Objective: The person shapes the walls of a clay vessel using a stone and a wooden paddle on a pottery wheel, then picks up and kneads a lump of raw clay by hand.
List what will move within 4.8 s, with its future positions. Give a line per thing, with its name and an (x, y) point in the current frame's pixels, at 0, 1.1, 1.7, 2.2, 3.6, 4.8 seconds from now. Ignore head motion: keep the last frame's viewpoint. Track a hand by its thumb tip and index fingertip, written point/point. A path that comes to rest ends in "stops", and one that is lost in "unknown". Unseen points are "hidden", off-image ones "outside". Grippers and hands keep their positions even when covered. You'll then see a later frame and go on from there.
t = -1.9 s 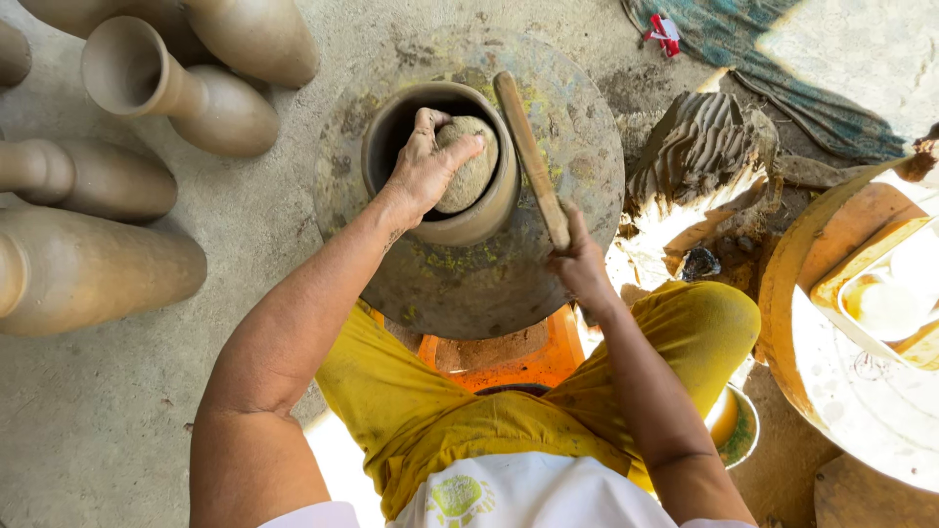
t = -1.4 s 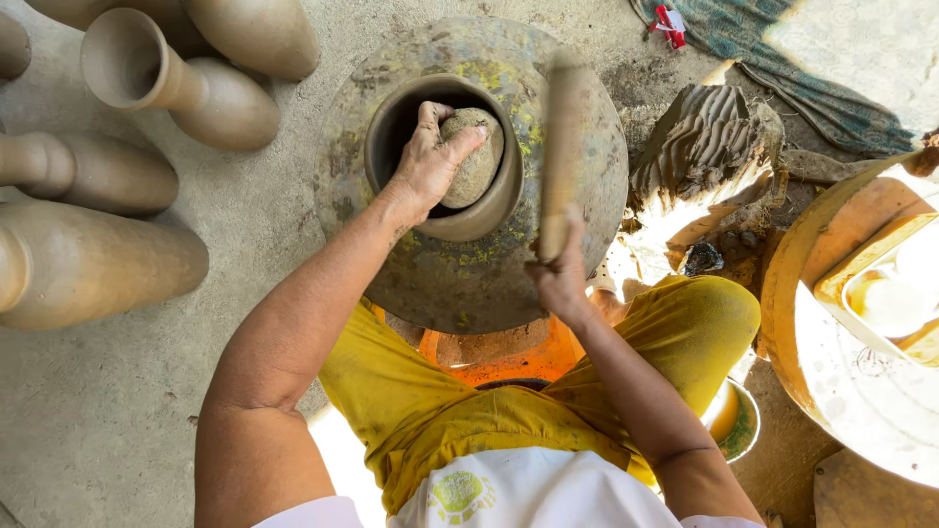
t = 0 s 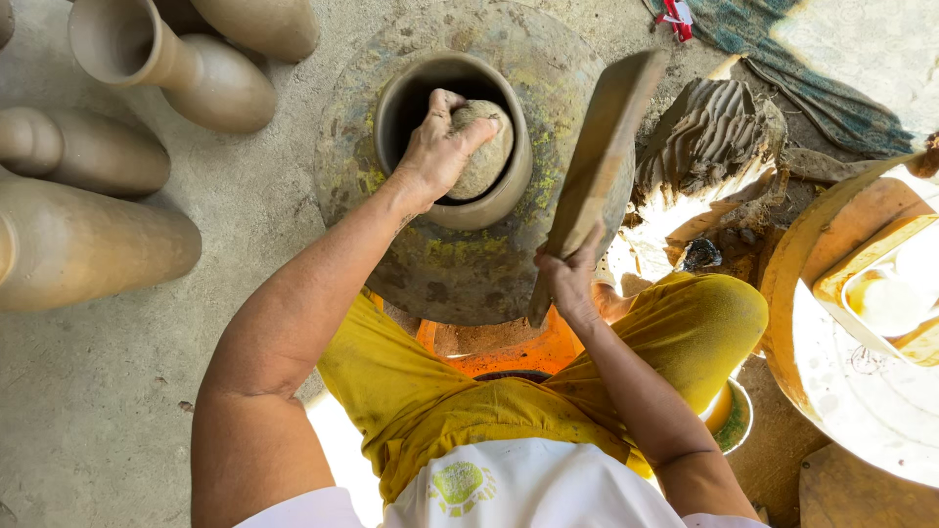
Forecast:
round stone: (478, 148) (273, 251) (288, 352) hidden hidden hidden
wooden paddle: (599, 169) (521, 205) (486, 250) (539, 206) outside outside
left hand: (493, 125)/(466, 106) (231, 271)/(209, 170) (268, 344)/(272, 341) (360, 308)/(352, 315) (383, 220)/(366, 188) (619, 207)/(619, 182)
right hand: (546, 256)/(585, 202) (521, 278)/(556, 216) (498, 293)/(549, 243) (562, 291)/(607, 259) (863, 385)/outside (673, 128)/(709, 93)

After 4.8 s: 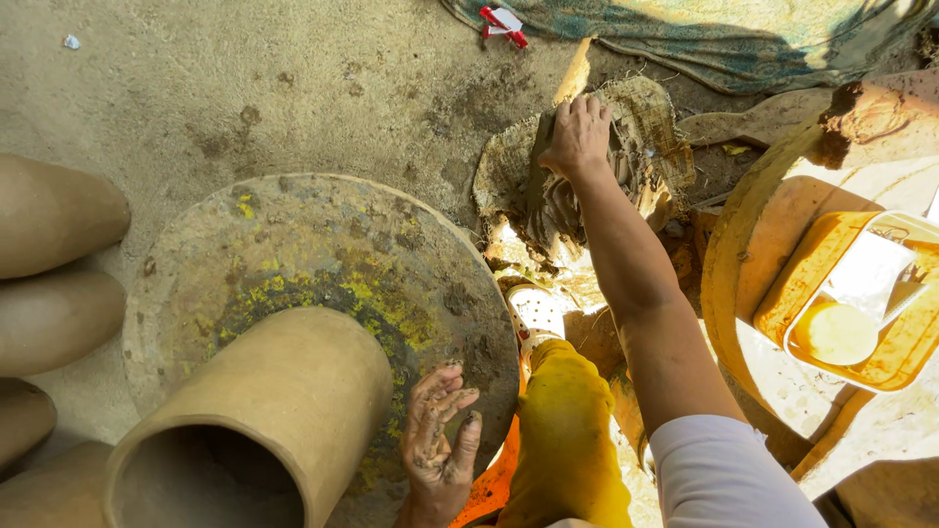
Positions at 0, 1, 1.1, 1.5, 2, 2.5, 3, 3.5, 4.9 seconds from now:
lump of raw clay: hidden (468, 311) (471, 332) (471, 368) (451, 393) (444, 421) (484, 283) (481, 330) (463, 395)
left hand: (474, 416)/(465, 386) (443, 297)/(443, 263) (443, 327)/(438, 279) (447, 387)/(460, 322) (417, 403)/(430, 336) (407, 421)/(426, 362) (442, 268)/(459, 249) (466, 328)/(472, 282) (436, 395)/(449, 345)
right hand: (544, 164)/(567, 111) (563, 209)/(560, 222) (537, 172)/(554, 144) (535, 145)/(547, 124) (513, 167)/(530, 159) (505, 223)/(523, 230) (788, 222)/(825, 178) (570, 221)/(595, 177) (552, 221)/(570, 236)

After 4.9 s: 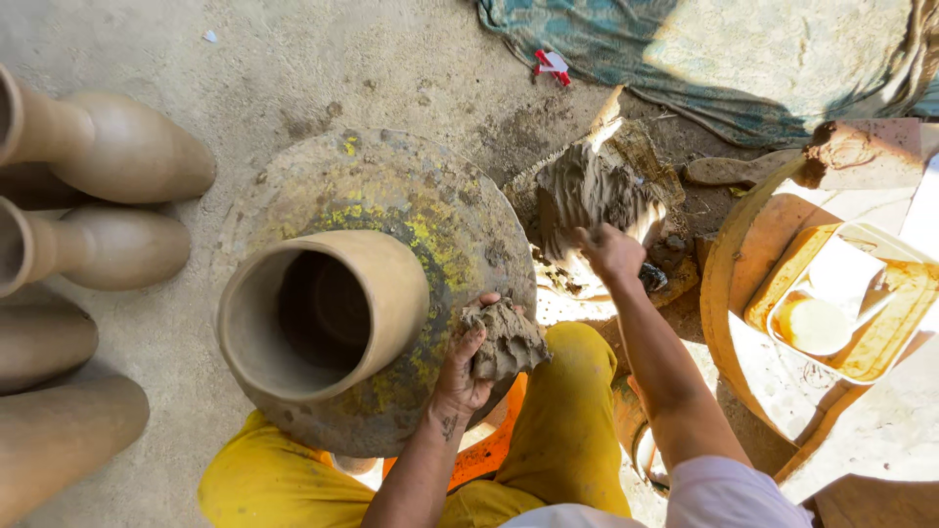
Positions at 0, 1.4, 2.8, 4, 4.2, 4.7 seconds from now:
lump of raw clay: (503, 339) (480, 379) (436, 506) (393, 478) (401, 502) outside
left hand: (482, 330)/(494, 299) (486, 408)/(454, 354) (371, 527)/(441, 466) (330, 483)/(380, 446) (331, 509)/(389, 457) (357, 496)/(406, 464)
right hand: (585, 231)/(599, 247) (594, 166)/(609, 164) outside/(489, 501) outside outside outside

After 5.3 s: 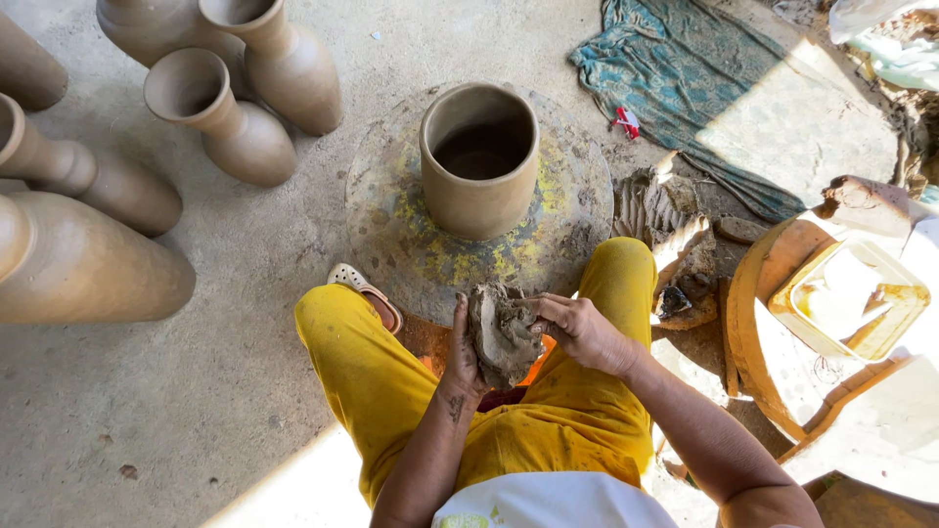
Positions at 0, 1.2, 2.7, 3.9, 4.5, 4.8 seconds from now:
lump of raw clay: (505, 334) (490, 308) (502, 318) (470, 315) (521, 297) (535, 326)
left hand: (460, 295)/(509, 291) (493, 314)/(469, 276) (497, 335)/(496, 287) (442, 294)/(461, 282) (489, 294)/(495, 258) (542, 335)/(520, 252)
right hand: (539, 330)/(520, 303) (513, 329)/(525, 299) (513, 350)/(516, 314) outside (591, 328)/(627, 250) (529, 363)/(523, 295)

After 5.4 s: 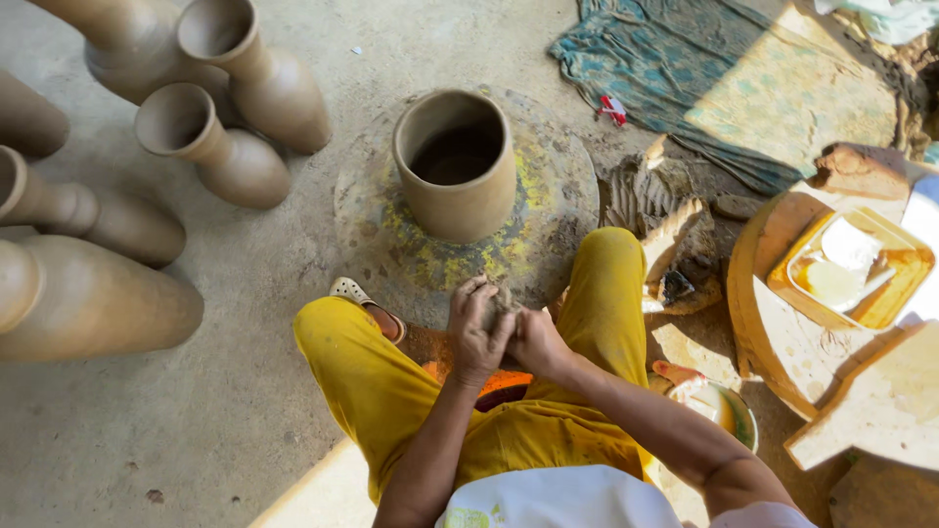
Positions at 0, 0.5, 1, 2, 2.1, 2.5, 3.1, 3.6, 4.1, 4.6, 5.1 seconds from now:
lump of raw clay: (500, 315) (494, 296) (525, 289) (459, 317) (460, 305) (506, 304) (510, 303) (493, 316) (446, 314) (492, 310) (507, 318)
left hand: (496, 299)/(475, 279) (440, 283)/(477, 252) (499, 306)/(493, 257) (425, 288)/(461, 278) (419, 293)/(459, 272) (462, 278)/(521, 266) (499, 309)/(488, 249) (488, 327)/(422, 280) (410, 292)/(439, 277) (445, 278)/(497, 254) (487, 325)/(474, 246)
right hand: (500, 337)/(498, 321) (543, 305)/(544, 259) (535, 326)/(540, 267) (574, 360)/(586, 322) (618, 321)/(629, 278) (603, 276)/(559, 262) (504, 333)/(498, 299) (493, 312)/(488, 306) (562, 338)/(566, 298) (579, 272)/(542, 263) (513, 350)/(498, 307)

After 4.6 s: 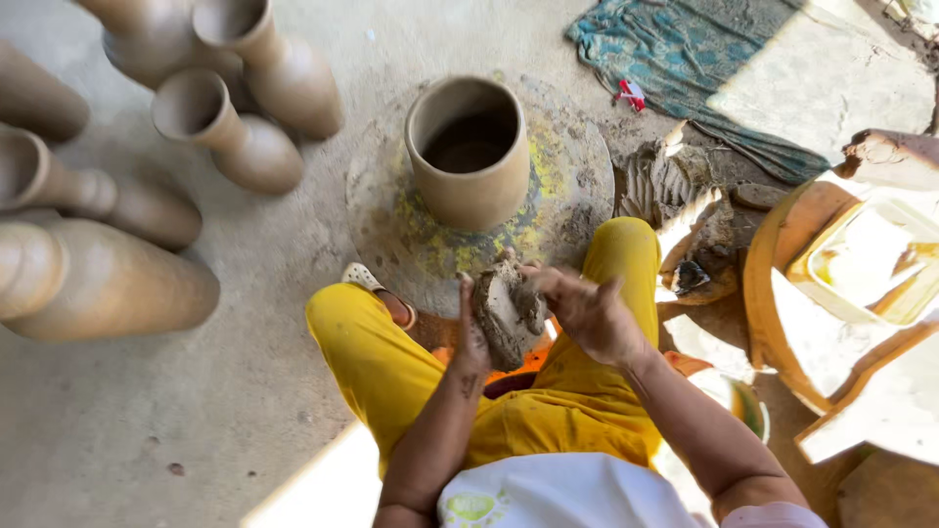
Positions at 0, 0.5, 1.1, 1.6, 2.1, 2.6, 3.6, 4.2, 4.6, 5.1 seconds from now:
lump of raw clay: (508, 312) (523, 320) (506, 320) (502, 313) (521, 328) (507, 319) (503, 311) (524, 308) (529, 323) (521, 322)
left hand: (461, 280)/(513, 257) (503, 329)/(490, 248) (484, 300)/(482, 286) (456, 289)/(496, 266) (486, 298)/(506, 282) (487, 298)/(488, 292) (487, 294)/(482, 285) (509, 287)/(508, 279) (518, 300)/(516, 297) (506, 297)/(508, 298)
right hand: (596, 276)/(558, 267) (529, 353)/(514, 309) (506, 337)/(509, 329) (568, 283)/(556, 260) (543, 298)/(539, 274) (535, 345)/(524, 319) (619, 340)/(616, 333) (688, 206)/(730, 188) (675, 203)/(703, 199) (676, 217)/(684, 220)

